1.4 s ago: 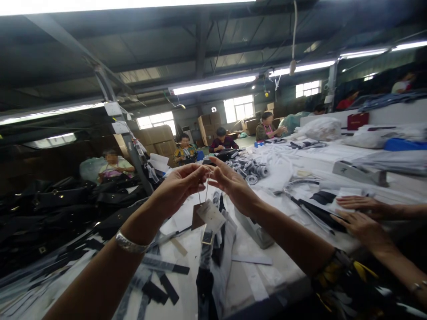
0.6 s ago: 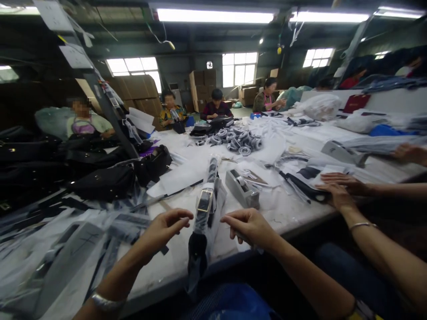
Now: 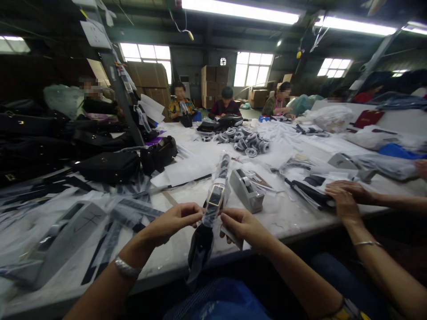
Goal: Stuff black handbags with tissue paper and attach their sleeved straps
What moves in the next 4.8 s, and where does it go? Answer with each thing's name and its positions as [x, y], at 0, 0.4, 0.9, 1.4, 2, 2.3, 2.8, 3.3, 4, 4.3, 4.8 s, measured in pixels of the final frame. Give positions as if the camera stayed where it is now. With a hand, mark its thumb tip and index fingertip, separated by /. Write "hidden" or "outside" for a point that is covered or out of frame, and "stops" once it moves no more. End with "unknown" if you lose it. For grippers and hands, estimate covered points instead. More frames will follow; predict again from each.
paper hang tags on string: [232, 235] [230, 239] [234, 239] [223, 221] [208, 217] hidden hidden hidden [194, 201] [202, 231] [178, 243]
left hand: [205, 215]/[205, 222] [188, 222]/[193, 217] [199, 221]/[202, 219] [207, 216]/[212, 211] [202, 215]/[198, 199] [209, 217]/[198, 190] [214, 222]/[197, 175] [216, 220]/[192, 179] [202, 225]/[179, 192] [198, 233]/[189, 215] [176, 248]/[167, 247]
right hand: [219, 217]/[213, 220] [242, 247]/[225, 233] [225, 239]/[226, 240] [223, 227]/[219, 223] [215, 220]/[204, 201] [213, 221]/[197, 200] [216, 220]/[202, 189] [219, 218]/[200, 184] [214, 222]/[207, 186] [221, 210]/[207, 199] [205, 202]/[197, 202]

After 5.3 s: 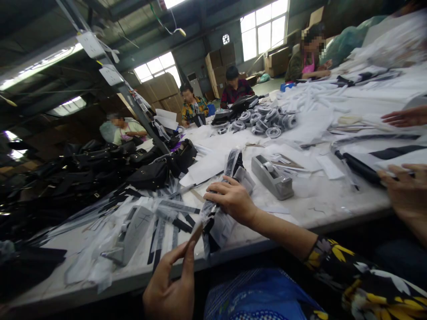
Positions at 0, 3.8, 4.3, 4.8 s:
right hand: [212, 196]/[205, 196] [252, 135]/[243, 136] [193, 155]/[190, 151] [177, 144]/[179, 144]

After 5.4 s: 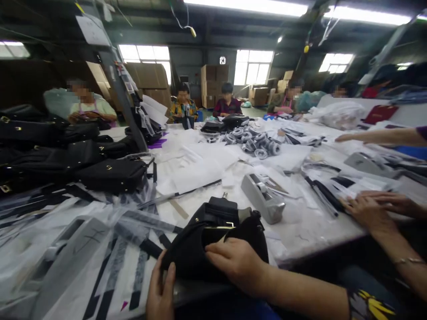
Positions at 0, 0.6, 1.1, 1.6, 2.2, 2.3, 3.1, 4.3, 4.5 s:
black handbag with gold zipper: [217, 244] [227, 264] [226, 247] stops
black strap in translucent sleeve: hidden hidden [145, 233] [161, 226] [179, 157] [203, 156] [232, 197] [274, 222] [276, 229]
right hand: [211, 258]/[206, 258] [256, 283]/[265, 241] unknown

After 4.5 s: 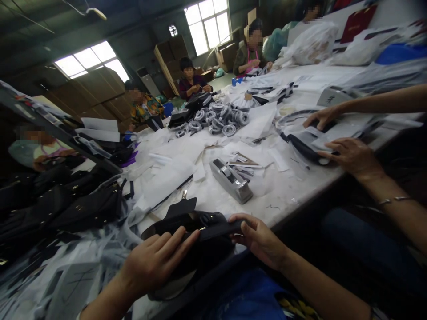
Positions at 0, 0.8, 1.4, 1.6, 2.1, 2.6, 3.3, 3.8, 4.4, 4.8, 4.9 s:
black handbag with gold zipper: [190, 253] [190, 253] [190, 253] [190, 253] [190, 253] [190, 253] [190, 253] [178, 265] [179, 270] [180, 273] [179, 274]
black strap in translucent sleeve: [204, 234] [200, 230] [186, 233] [184, 238] [180, 235] [180, 231] [184, 225] [190, 226] [195, 234] [199, 241] [196, 240]
left hand: [177, 246]/[196, 235] [193, 242]/[198, 217] [178, 229]/[182, 233] [182, 243]/[179, 247] [179, 247]/[185, 230] [197, 230]/[208, 224] [191, 219]/[180, 232] [193, 223]/[182, 234] [194, 232]/[182, 245] [199, 239]/[190, 249] [197, 236]/[190, 245]
right hand: [239, 227]/[230, 222] [230, 223]/[225, 219] [230, 218]/[226, 212] [230, 219]/[227, 214] [229, 221]/[224, 212] [218, 216]/[217, 226] [198, 228]/[202, 217] [195, 233]/[200, 221] [194, 243]/[200, 232] stops

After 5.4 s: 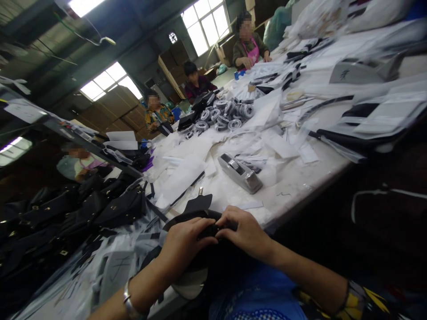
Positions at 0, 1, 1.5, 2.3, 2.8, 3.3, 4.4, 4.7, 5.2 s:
black handbag with gold zipper: [200, 256] [204, 249] [207, 254] [196, 258] [197, 257] [196, 255] [199, 252] stops
black strap in translucent sleeve: [204, 228] [211, 229] [211, 229] [203, 240] [205, 240] [206, 239] [209, 241] [209, 242] [211, 245]
left hand: [215, 240]/[215, 224] [207, 235]/[208, 225] [208, 236]/[208, 225] [216, 241]/[208, 241] [218, 242]/[210, 239] [217, 243]/[210, 240] [219, 246]/[218, 238] [218, 245]/[216, 239] [217, 248]/[215, 240]
right hand: [219, 233]/[218, 228] [249, 219]/[248, 222] [243, 222]/[236, 215] [219, 240]/[217, 236] [224, 242]/[223, 240] [224, 242]/[224, 240] [224, 246]/[222, 233] [223, 245]/[221, 234] [223, 247]/[221, 239]

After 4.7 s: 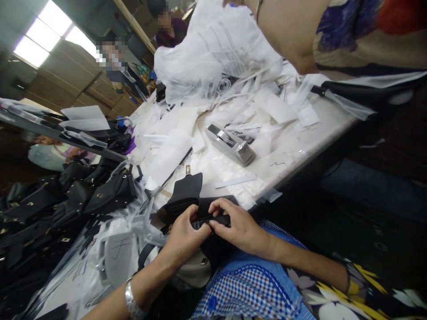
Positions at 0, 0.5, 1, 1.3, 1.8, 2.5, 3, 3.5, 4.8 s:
black handbag with gold zipper: [190, 229] [191, 228] [192, 231] [192, 231] [192, 231] [192, 231] [192, 231] [177, 246] [198, 237]
black strap in translucent sleeve: [200, 222] [202, 225] [144, 236] [106, 253] [96, 167] outside hidden [144, 250] [92, 245]
left hand: [210, 223]/[208, 218] [209, 226]/[207, 218] [129, 233]/[139, 211] [144, 229]/[139, 204] [60, 218]/[45, 201] unknown
right hand: [215, 224]/[212, 213] [215, 225]/[213, 218] [155, 242]/[164, 227] [101, 259]/[128, 248] [25, 149]/[108, 149] unknown

